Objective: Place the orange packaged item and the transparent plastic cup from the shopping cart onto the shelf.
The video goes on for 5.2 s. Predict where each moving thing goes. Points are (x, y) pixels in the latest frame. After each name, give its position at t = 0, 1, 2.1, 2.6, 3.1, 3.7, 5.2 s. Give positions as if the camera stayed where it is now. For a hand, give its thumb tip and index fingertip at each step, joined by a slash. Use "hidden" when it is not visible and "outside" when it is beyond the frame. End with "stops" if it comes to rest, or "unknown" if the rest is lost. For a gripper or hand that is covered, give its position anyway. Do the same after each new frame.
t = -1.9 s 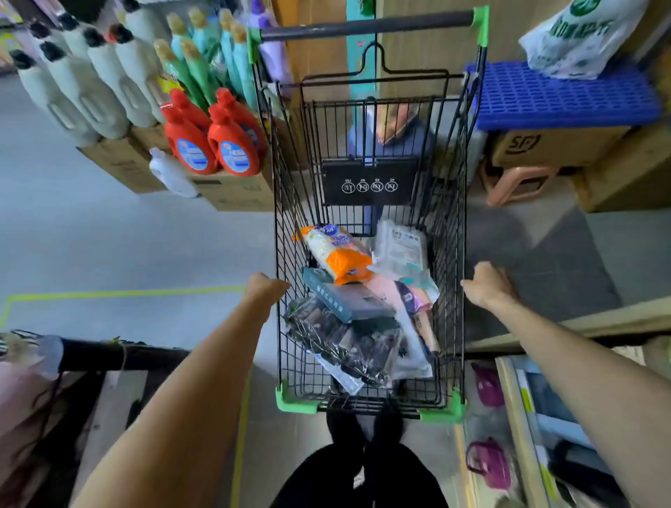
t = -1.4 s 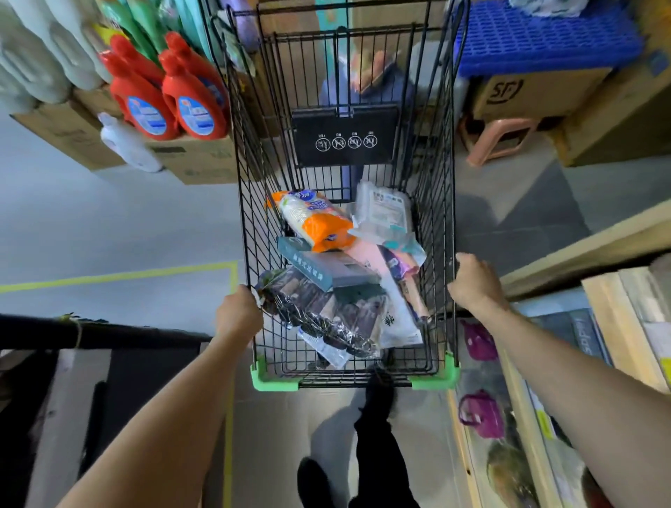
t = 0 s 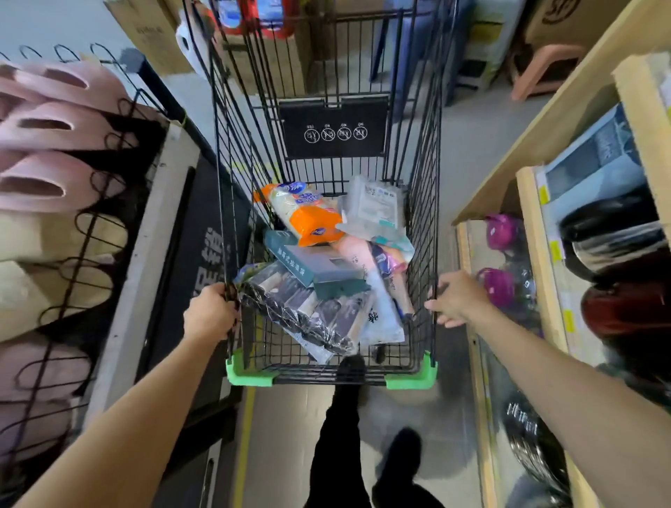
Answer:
black wire shopping cart: (333, 209) (311, 237) stops
orange and white pack of paper cups: (301, 211) (282, 284) (365, 263) (528, 459) outside outside outside
clear and teal pack of plastic cups: (374, 213) (356, 291) (490, 353) outside outside hidden hidden
left hand: (228, 306)/(233, 300) (298, 292)/(273, 306) (339, 320)/(354, 259) unknown
right hand: (424, 310)/(431, 302) (379, 344)/(373, 328) (663, 324)/outside outside outside outside unknown

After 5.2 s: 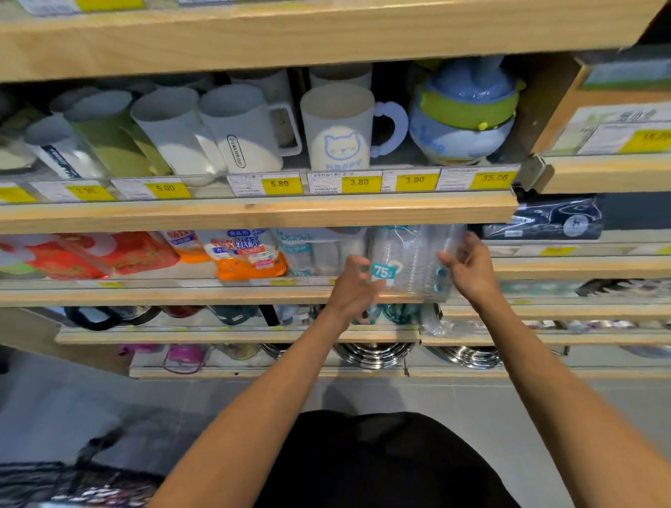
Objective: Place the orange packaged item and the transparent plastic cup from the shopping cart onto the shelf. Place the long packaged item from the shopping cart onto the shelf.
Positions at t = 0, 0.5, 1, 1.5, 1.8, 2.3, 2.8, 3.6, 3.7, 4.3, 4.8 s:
black wire shopping cart: (73, 487) (73, 487) (73, 487) outside outside outside outside outside outside outside outside
clear and teal pack of plastic cups: (413, 260) (406, 254) (421, 236) stops
left hand: (386, 284)/(369, 267) (383, 282)/(379, 261) (282, 412)/(285, 404) outside outside outside outside outside outside outside outside
right hand: (437, 253)/(450, 235) (438, 241)/(442, 231) (307, 360)/(305, 357) outside outside outside outside outside outside outside outside

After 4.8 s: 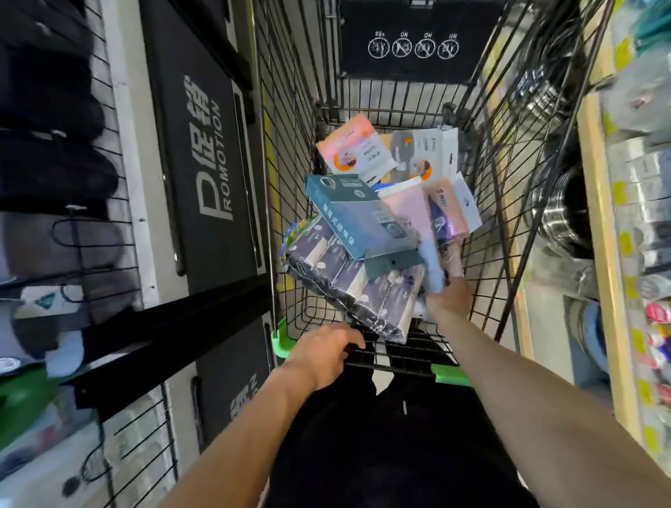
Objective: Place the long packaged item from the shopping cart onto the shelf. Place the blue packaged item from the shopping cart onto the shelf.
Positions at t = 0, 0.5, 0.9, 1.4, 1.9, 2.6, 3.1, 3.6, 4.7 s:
black wire shopping cart: (398, 157) (417, 149) stops
long pink and blue packet: (421, 236) (438, 228) (513, 240) outside hidden outside hidden hidden hidden
teal and blue box: (362, 220) (362, 220) (362, 220) (362, 220) (362, 220) (362, 220) (362, 220) (362, 220) (387, 204)
left hand: (341, 350)/(365, 342) (363, 297)/(373, 296) (378, 293)/(374, 293) outside unknown
right hand: (428, 298)/(444, 285) (446, 283)/(464, 276) (542, 280)/(567, 262) outside unknown

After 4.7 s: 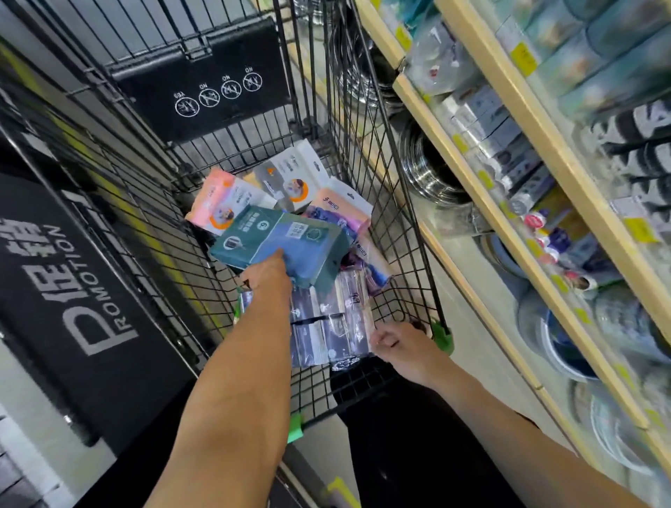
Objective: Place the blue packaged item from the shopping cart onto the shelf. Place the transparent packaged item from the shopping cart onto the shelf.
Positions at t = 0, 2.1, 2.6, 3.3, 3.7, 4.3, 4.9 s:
teal and blue box: (283, 245) outside outside stops
transparent multipack of purple tissues: (315, 319) (315, 319) (315, 319) (311, 314) (302, 316) (311, 304) outside
left hand: (276, 251)/(274, 265) outside outside/(670, 152) (283, 342)/(252, 330) (276, 331)/(246, 339) (228, 302)/(238, 308) (619, 13)/outside
right hand: (373, 346)/(371, 349) outside outside (372, 349)/(381, 355) (345, 327)/(370, 303) (353, 312)/(360, 291) outside

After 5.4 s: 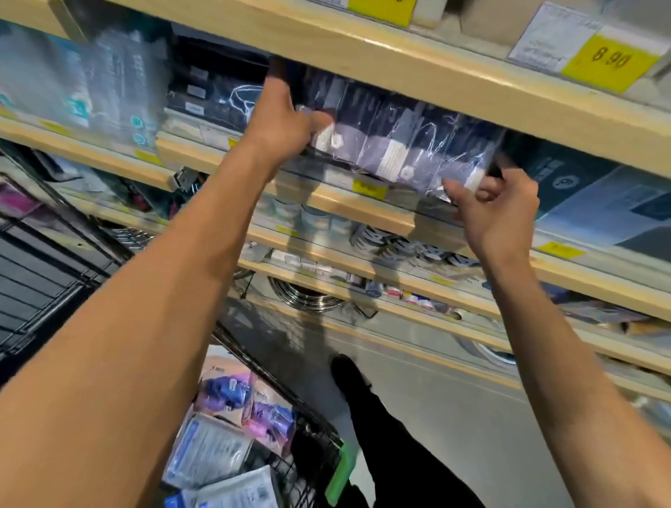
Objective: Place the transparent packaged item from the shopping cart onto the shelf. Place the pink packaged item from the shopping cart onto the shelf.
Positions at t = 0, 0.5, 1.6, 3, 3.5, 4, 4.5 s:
black wire shopping cart: (115, 377) (115, 377) outside outside outside stops
pink pack of bag rolls: (225, 385) (225, 385) (225, 385) (225, 385) (225, 385) outside (508, 505)
pink pack of bag rolls: (270, 417) (270, 417) (270, 417) (270, 417) (270, 417) outside outside
left hand: (328, 118)/(301, 94) (312, 146)/(306, 127) outside outside outside outside outside
right hand: (444, 179)/(472, 188) (469, 196)/(470, 189) (349, 422)/(345, 431) outside outside outside outside

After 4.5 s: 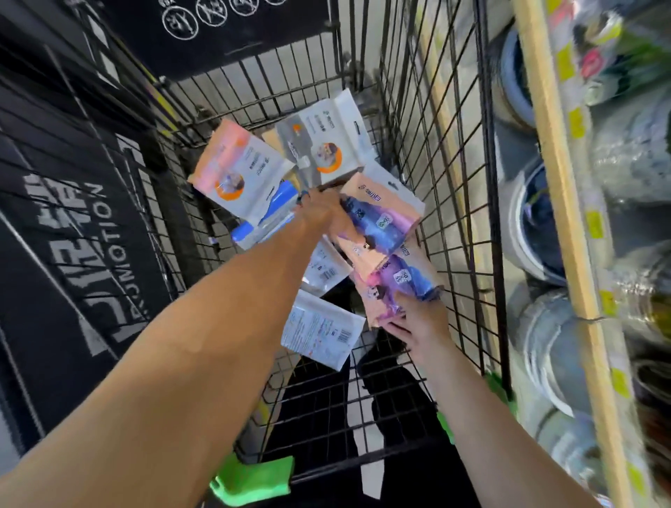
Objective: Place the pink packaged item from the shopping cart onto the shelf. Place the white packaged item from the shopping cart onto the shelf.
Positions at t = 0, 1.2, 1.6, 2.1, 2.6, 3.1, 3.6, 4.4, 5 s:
pink pack of bag rolls: (396, 285) outside hidden hidden hidden hidden hidden hidden hidden
left hand: (372, 245)/(341, 207) outside unknown
right hand: (393, 295)/(400, 290) outside unknown

